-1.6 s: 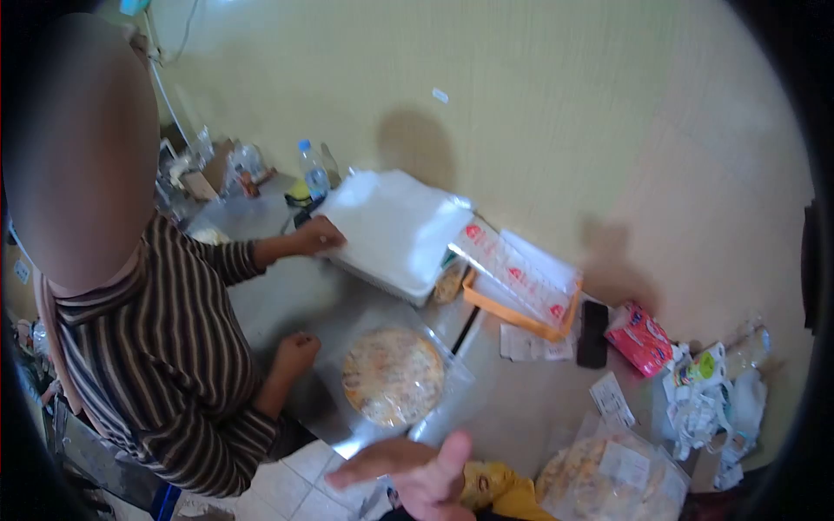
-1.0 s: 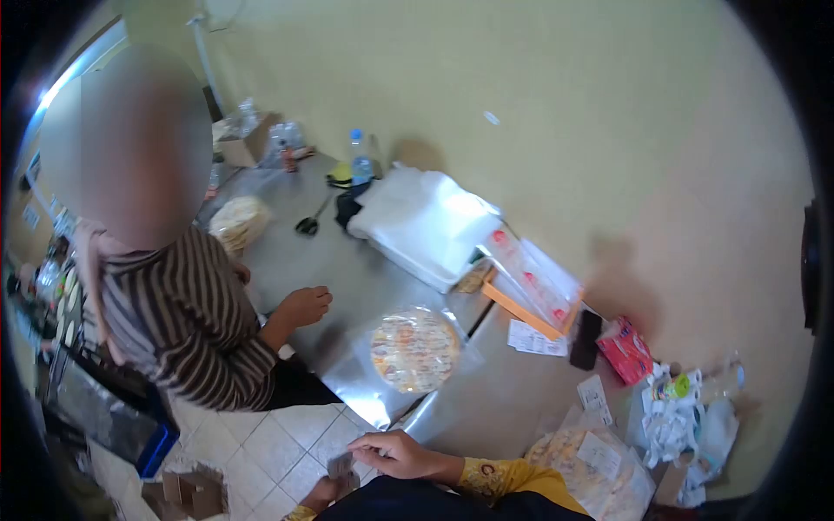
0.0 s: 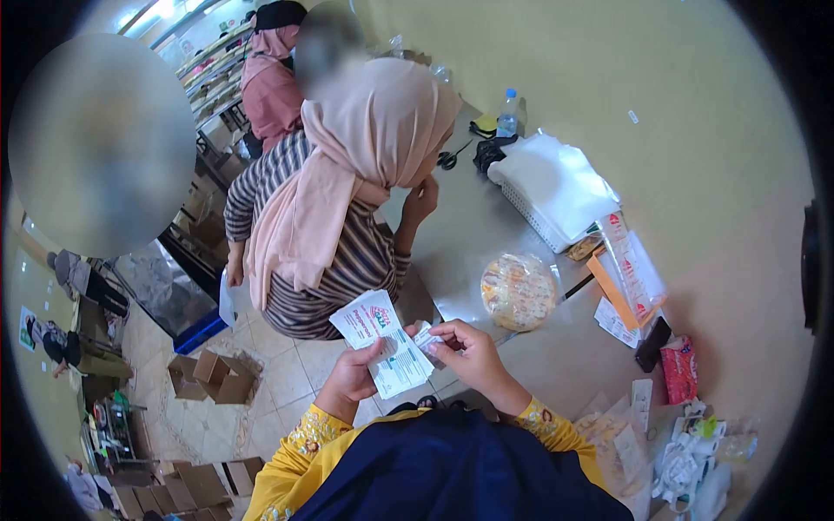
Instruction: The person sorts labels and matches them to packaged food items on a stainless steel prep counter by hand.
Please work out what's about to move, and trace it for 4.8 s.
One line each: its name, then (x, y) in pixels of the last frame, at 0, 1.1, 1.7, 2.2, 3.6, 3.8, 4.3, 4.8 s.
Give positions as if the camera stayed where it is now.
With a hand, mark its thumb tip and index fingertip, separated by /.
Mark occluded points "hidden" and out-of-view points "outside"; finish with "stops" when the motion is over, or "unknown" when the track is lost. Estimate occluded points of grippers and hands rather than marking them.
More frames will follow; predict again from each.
stack of printed labels with sticker strip: (383, 344) (372, 280) (354, 262) (366, 259) (375, 300) (393, 302) (441, 325) (418, 331)
pizza in clear plastic bag: (519, 290) (519, 290) (519, 290) (519, 290) (520, 292) (528, 290) (553, 326) (553, 326)
left hand: (378, 338)/(407, 330) (372, 268)/(401, 279) (352, 247)/(385, 260) (365, 253)/(398, 264) (369, 282)/(396, 294) (386, 285)/(413, 296) (436, 309)/(458, 319) (420, 325)/(437, 324)
right hand: (434, 347)/(433, 333) (408, 301)/(404, 286) (386, 289)/(385, 280) (361, 277)/(368, 276) (498, 323)/(493, 329) (528, 313)/(523, 313) (493, 344)/(499, 341) (436, 333)/(440, 329)

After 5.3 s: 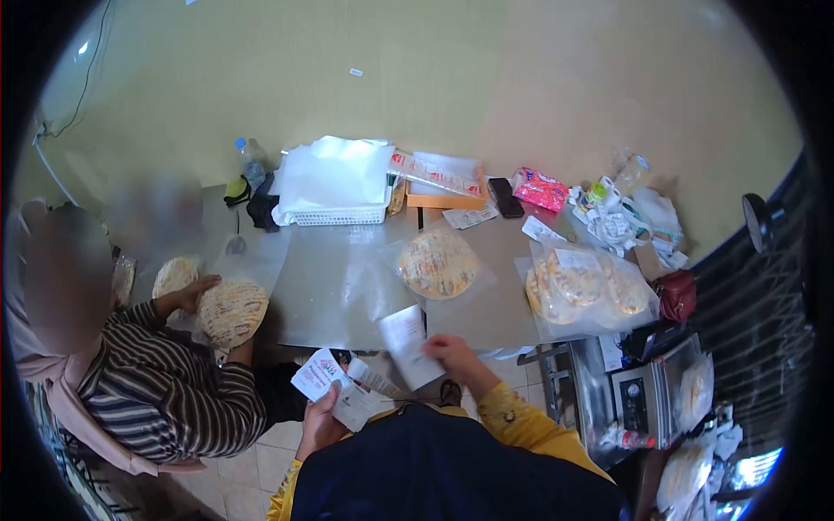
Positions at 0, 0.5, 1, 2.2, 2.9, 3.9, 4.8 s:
stack of printed labels with sticker strip: (339, 389) (325, 394) (347, 368) (353, 347) (388, 371) (506, 309) (407, 372)
pizza in clear plastic bag: (438, 264) (438, 264) (438, 264) (433, 265) (506, 295) (579, 278) (582, 276)
single white pizza label: (412, 346) (478, 304) (455, 291) (433, 265) hidden (586, 254) (585, 252)
left hand: (332, 386)/(345, 372) (320, 392)/(334, 379) (345, 366)/(356, 355) (356, 353)/(366, 342) (381, 371)/(395, 358) (508, 304)/(511, 298) (400, 364)/(417, 352)
right hand: (427, 348)/(427, 346) (485, 312)/(487, 313) (471, 291)/(472, 290) (465, 266)/(461, 263) (542, 251)/(539, 250) (593, 307)/(591, 306) (443, 359)/(435, 356)

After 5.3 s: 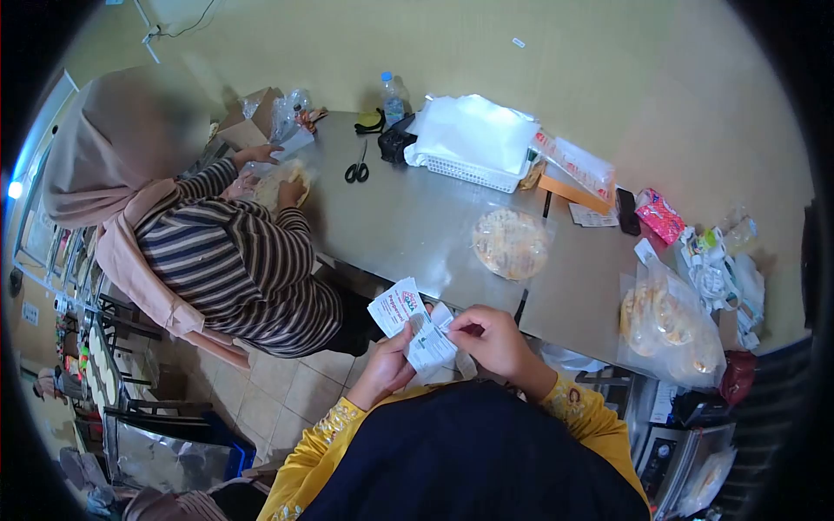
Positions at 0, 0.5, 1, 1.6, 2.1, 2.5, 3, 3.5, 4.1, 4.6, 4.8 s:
stack of printed labels with sticker strip: (413, 326) (391, 319) (414, 309) (485, 293) (518, 288) (514, 300) (479, 315) (428, 335) (384, 353) (379, 341) (397, 338)
pizza in clear plastic bag: (509, 244) (509, 244) (509, 244) (509, 244) (509, 244) (509, 244) (509, 244) (509, 244) (522, 242) (523, 238) (533, 245)
single white pizza label: hidden hidden hidden hidden hidden (531, 301) (565, 292) (555, 277) (527, 236) (526, 233) (537, 237)
left hand: (407, 320)/(428, 310) (370, 316)/(411, 309) (405, 303)/(424, 295) (479, 283)/(493, 282) (519, 283)/(523, 283) (513, 294)/(518, 294) (480, 310)/(489, 305) (428, 331)/(440, 325) (383, 352)/(396, 347) (373, 340)/(386, 336) (391, 335)/(402, 332)
right hand: (452, 338)/(452, 332) (396, 340)/(398, 334) (463, 306)/(479, 286) (584, 262)/(583, 253) (537, 292)/(536, 287) (549, 304)/(550, 304) (575, 300)/(577, 301) (566, 284)/(568, 284) (528, 243)/(527, 245) (548, 252)/(545, 247) (567, 240)/(565, 237)

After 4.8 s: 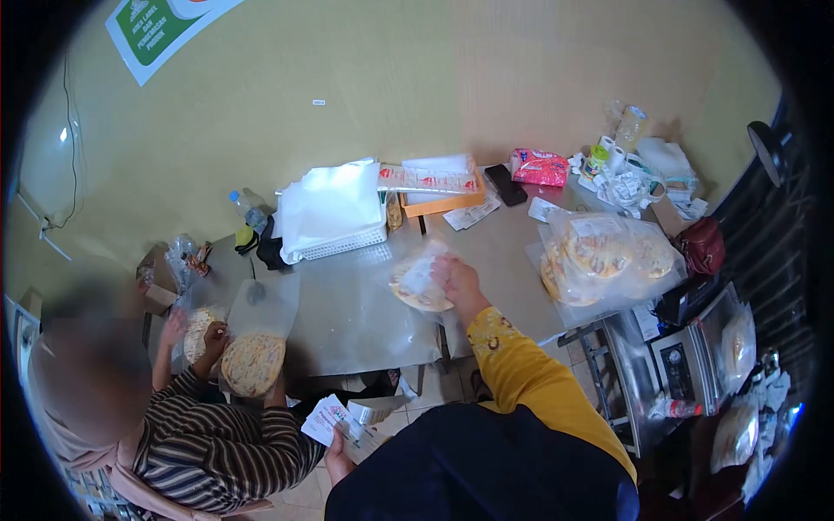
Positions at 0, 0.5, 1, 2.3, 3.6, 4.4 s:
stack of printed labels with sticker strip: (340, 427) (338, 419) (330, 491) (343, 440) (368, 418) (366, 394)
pizza in clear plastic bag: (424, 279) (514, 280) stops
pizza in clear plastic bag: (253, 363) (253, 363) (253, 363) (253, 363) (401, 293) (419, 288)
single white pizza label: (421, 271) (514, 272) stops
left hand: (332, 429)/(343, 420) (336, 427)/(348, 417) (324, 496)/(328, 486) (336, 444)/(338, 431) (359, 417)/(362, 409) (358, 388)/(375, 374)
right hand: (448, 259)/(445, 256) (539, 293)/(547, 278) (182, 404)/(153, 472) (354, 423)/(346, 414) (421, 324)/(419, 336) (392, 376)/(397, 368)

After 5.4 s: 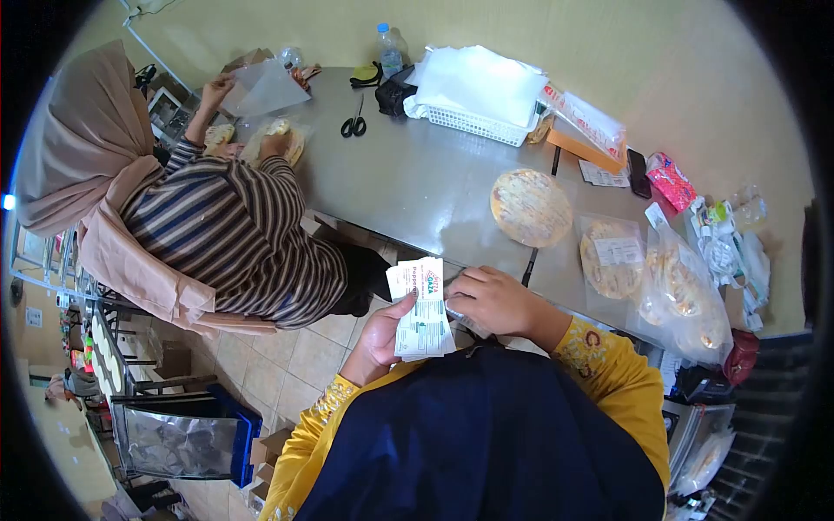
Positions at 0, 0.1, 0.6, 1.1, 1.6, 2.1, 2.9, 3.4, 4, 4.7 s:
stack of printed labels with sticker strip: (421, 309) (419, 306) (404, 289) (402, 283) (430, 292) (439, 289) (449, 282) (445, 279) (441, 280) (422, 288)
single white pizza label: hidden hidden hidden hidden (448, 282) (519, 289) (546, 257) (549, 245) (553, 259) (555, 220)
left hand: (411, 293)/(436, 291) (409, 291)/(434, 288) (381, 287)/(421, 282) (384, 282)/(416, 275) (426, 285)/(438, 277) (435, 281)/(445, 278) (442, 274)/(453, 274) (440, 271)/(448, 271) (435, 272)/(444, 273) (414, 281)/(424, 282)
right hand: (465, 314)/(458, 307) (465, 310)/(459, 304) (410, 306)/(410, 305) (412, 299)/(421, 288) (448, 289)/(451, 283) (516, 292)/(516, 295) (536, 273)/(535, 275) (541, 259)/(537, 263) (546, 274)/(543, 277) (550, 234)/(548, 234)

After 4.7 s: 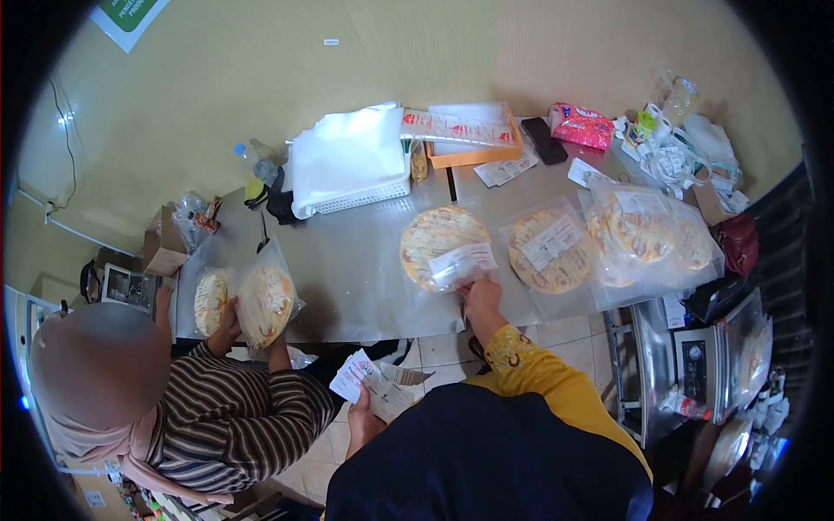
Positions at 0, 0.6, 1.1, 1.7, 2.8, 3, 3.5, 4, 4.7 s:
stack of printed labels with sticker strip: (371, 386) (364, 387) (372, 383) (384, 380) (375, 397) (375, 405) (379, 429) (387, 432) (486, 378)
pizza in clear plastic bag: (446, 247) (444, 246) (451, 242) (561, 251) (548, 254) stops
single white pizza label: (461, 264) (443, 242) (443, 231) (560, 236) (547, 240) stops
left hand: (360, 386)/(373, 377) (353, 387)/(368, 377) (357, 383)/(373, 374) (369, 377)/(390, 373) (364, 396)/(379, 381) (359, 401)/(379, 383) (360, 417)/(385, 403) (365, 421)/(394, 403) (461, 393)/(487, 357)
right hand: (471, 268)/(470, 268) (452, 261)/(450, 254) (470, 214)/(462, 210) (587, 279)/(586, 285) (472, 361)/(477, 351) (412, 396)/(415, 387) (405, 420)/(398, 413) (427, 418)/(418, 419) (494, 390)/(492, 383)

